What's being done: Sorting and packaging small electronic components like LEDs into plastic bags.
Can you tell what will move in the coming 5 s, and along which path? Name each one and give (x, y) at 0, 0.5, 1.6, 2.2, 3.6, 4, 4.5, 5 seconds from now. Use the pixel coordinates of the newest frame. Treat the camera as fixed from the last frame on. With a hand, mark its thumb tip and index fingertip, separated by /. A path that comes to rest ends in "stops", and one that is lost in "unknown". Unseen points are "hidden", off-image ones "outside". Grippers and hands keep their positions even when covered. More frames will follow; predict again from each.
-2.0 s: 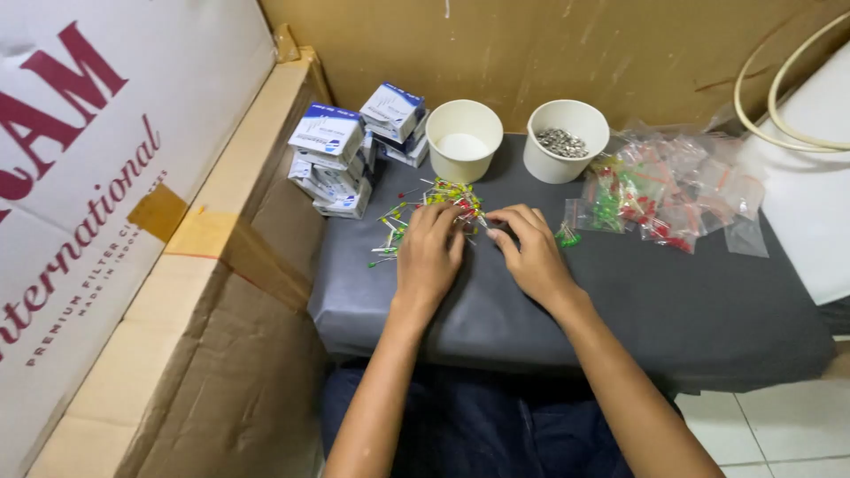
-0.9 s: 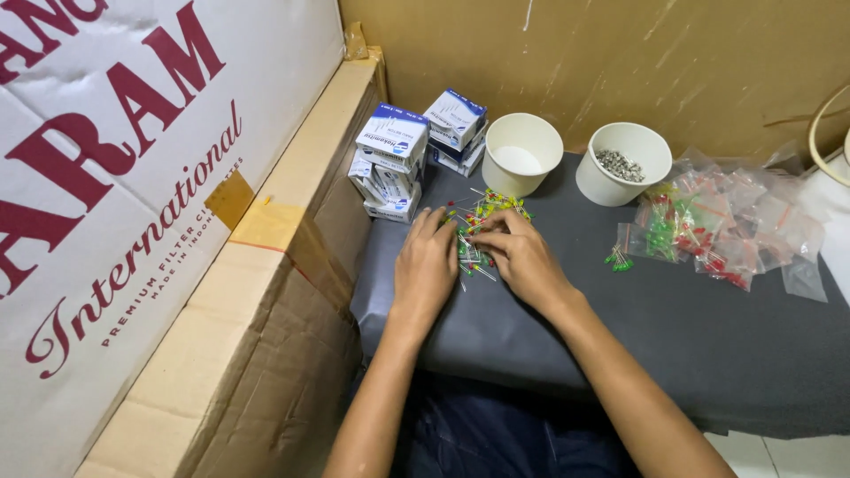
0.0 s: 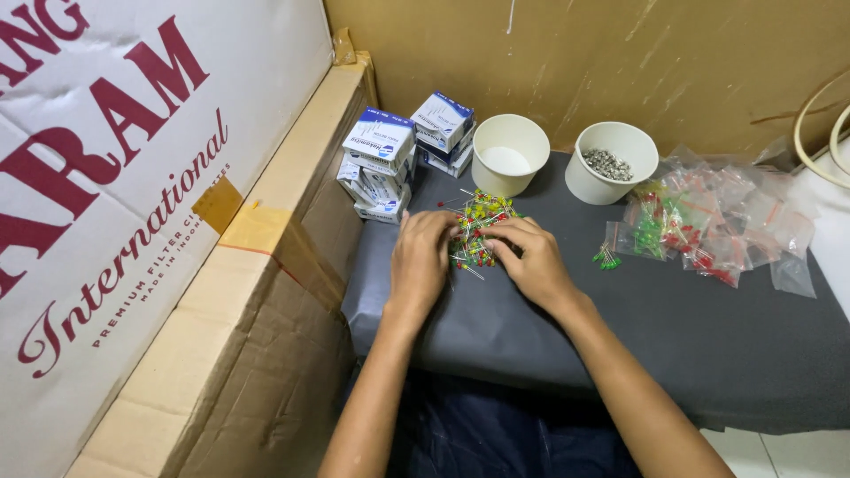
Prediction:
green LED: (481, 232) (587, 240) hidden hidden hidden hidden hidden hidden
left hand: (459, 231)/(460, 228) (529, 245)/(548, 241) (601, 257)/(612, 251) (604, 243)/(612, 234) (440, 233)/(443, 233) (440, 227)/(445, 224) (449, 236)/(451, 231) (451, 241)/(451, 240)
right hand: (488, 242)/(480, 233) (594, 253)/(588, 243) (631, 266)/(627, 253) (641, 251)/(639, 241) (461, 233)/(459, 231) (468, 223)/(465, 225) (480, 228)/(478, 225) (480, 228)/(478, 225)

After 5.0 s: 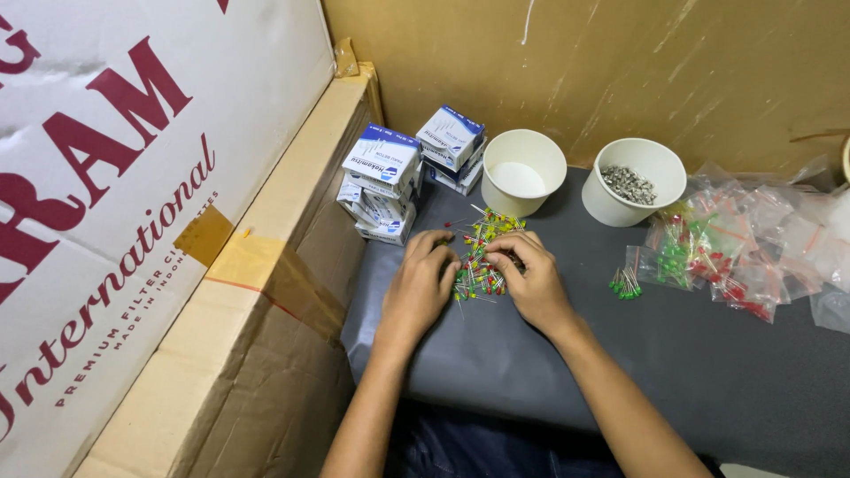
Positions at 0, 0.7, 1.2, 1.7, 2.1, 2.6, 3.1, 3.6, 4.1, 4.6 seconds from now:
green LED: hidden hidden (495, 251) (515, 243) (623, 264) (644, 282) hidden hidden hidden hidden
left hand: (457, 266)/(456, 264) (462, 274)/(460, 266) (461, 263)/(456, 263) (488, 259)/(482, 256) (569, 259)/(572, 261) (617, 284)/(613, 283) (614, 290)/(616, 284) (610, 287)/(621, 281) (614, 290)/(628, 286) (614, 287)/(628, 284)
right hand: (488, 253)/(486, 250) (489, 255)/(487, 252) (494, 249)/(496, 246) (517, 244)/(521, 242) (632, 273)/(635, 269) (653, 291)/(649, 285) (644, 295)/(647, 282) (651, 291)/(654, 279) (636, 295)/(643, 289) (634, 292)/(643, 290)

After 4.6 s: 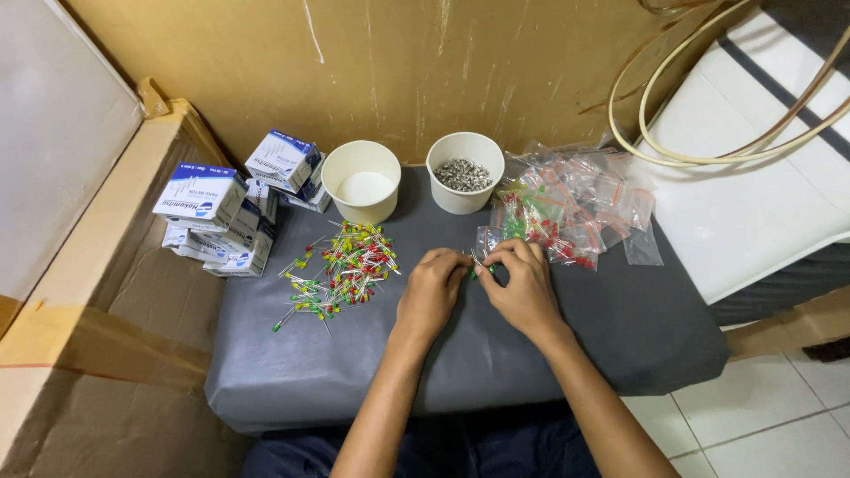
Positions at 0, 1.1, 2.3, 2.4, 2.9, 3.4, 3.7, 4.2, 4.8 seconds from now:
left hand: (460, 270)/(469, 265) (459, 257)/(458, 250) (335, 304)/(322, 290) (335, 313)/(321, 294) (334, 285)/(330, 281) (325, 269)/(319, 267) (339, 272)/(334, 268) (347, 277)/(343, 271) (347, 278)/(342, 272)
right hand: (481, 270)/(488, 267) (495, 256)/(495, 253) (358, 289)/(351, 275) (362, 293)/(352, 275) (368, 279)/(363, 272) (370, 258)/(361, 259) (370, 261)/(354, 259) (390, 282)/(386, 279) (387, 273)/(378, 266)

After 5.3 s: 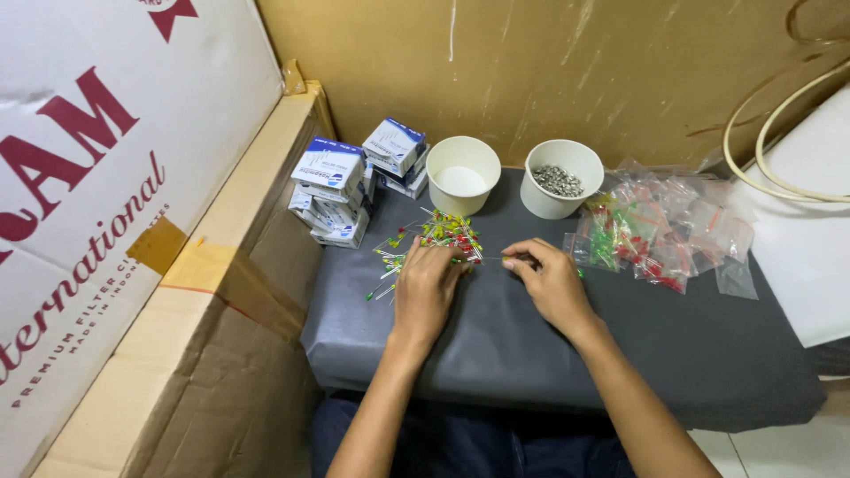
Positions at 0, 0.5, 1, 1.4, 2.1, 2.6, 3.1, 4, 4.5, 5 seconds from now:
green LED: (497, 258) (553, 267) (545, 261) hidden hidden hidden hidden hidden hidden hidden
green LED: hidden hidden hidden hidden hidden hidden (403, 237) (451, 255) (557, 265) (554, 265)
left hand: (469, 267)/(466, 257) (517, 269)/(519, 262) (532, 276)/(526, 267) (464, 257)/(459, 248) (392, 255)/(393, 248) (404, 253)/(403, 248) (406, 240)/(405, 234) (457, 259)/(450, 250) (559, 275)/(553, 251) (560, 281)/(547, 268)
right hand: (507, 260)/(503, 253) (558, 275)/(553, 268) (556, 265)/(550, 260) (489, 247)/(484, 239) (434, 256)/(426, 250) (429, 257)/(424, 258) (427, 258)/(424, 262) (496, 239)/(494, 231) (583, 273)/(578, 269) (581, 275)/(583, 264)

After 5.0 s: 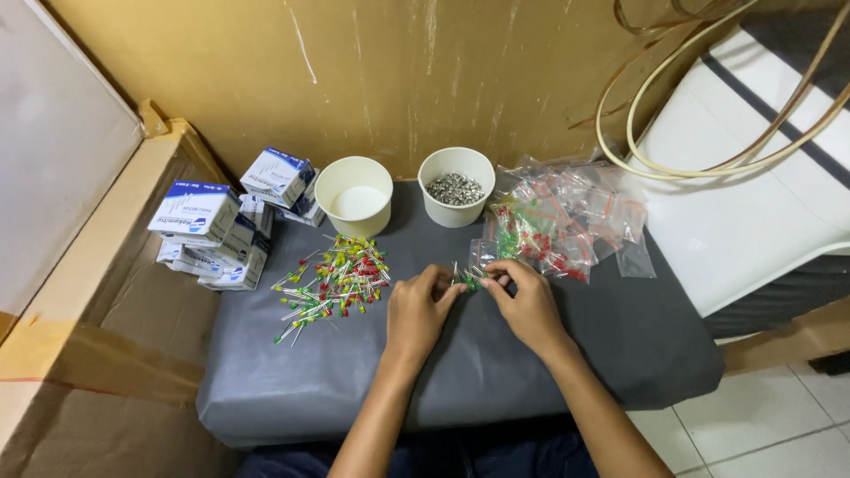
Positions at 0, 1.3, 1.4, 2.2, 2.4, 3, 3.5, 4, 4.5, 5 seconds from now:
left hand: (465, 290)/(450, 280) (438, 269)/(434, 255) (415, 270)/(412, 256) (288, 307)/(290, 296) (292, 307)/(292, 295) (295, 295)/(296, 287) (301, 292)/(303, 292) (295, 286)/(299, 289) (289, 282)/(294, 286) (289, 289)/(302, 275)
right hand: (486, 281)/(485, 270) (477, 261)/(479, 254) (458, 259)/(457, 251) (305, 299)/(304, 289) (319, 289)/(317, 286) (330, 263)/(320, 250) (326, 287)/(323, 282) (318, 276)/(326, 276) (324, 268)/(325, 264) (327, 261)/(322, 258)

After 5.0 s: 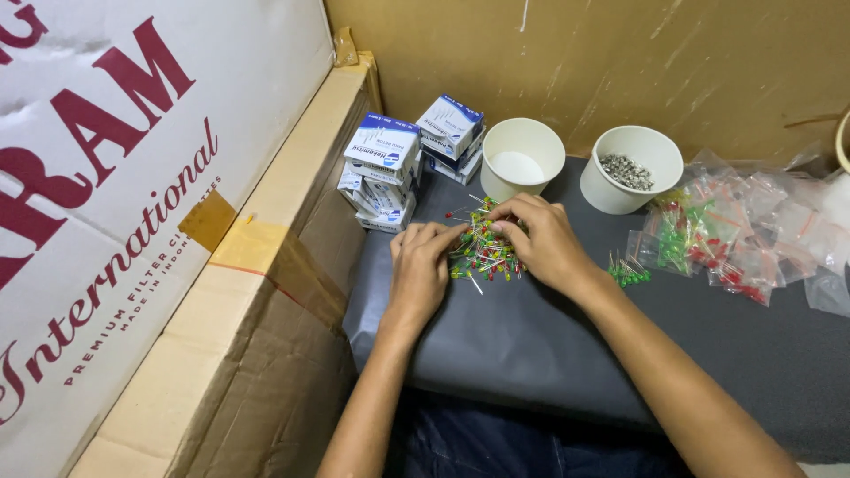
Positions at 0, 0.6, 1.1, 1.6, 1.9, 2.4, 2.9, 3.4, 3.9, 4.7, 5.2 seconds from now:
left hand: (450, 245)/(466, 233) (535, 257)/(549, 251) (636, 255)/(639, 247) (635, 270)/(643, 255) (621, 269)/(630, 261) (630, 264)/(629, 260) (604, 252)/(608, 239) (467, 264)/(468, 250) (450, 265)/(446, 263) (451, 245)/(456, 224) (453, 245)/(455, 237)
right hand: (494, 224)/(489, 221) (572, 250)/(572, 239) (653, 262)/(648, 255) (654, 267)/(653, 254) (654, 268)/(650, 261) (652, 262)/(649, 259) (663, 251)/(661, 251) (537, 246)/(533, 233) (465, 264)/(467, 261) (471, 266)/(470, 257) (469, 253)/(472, 254)

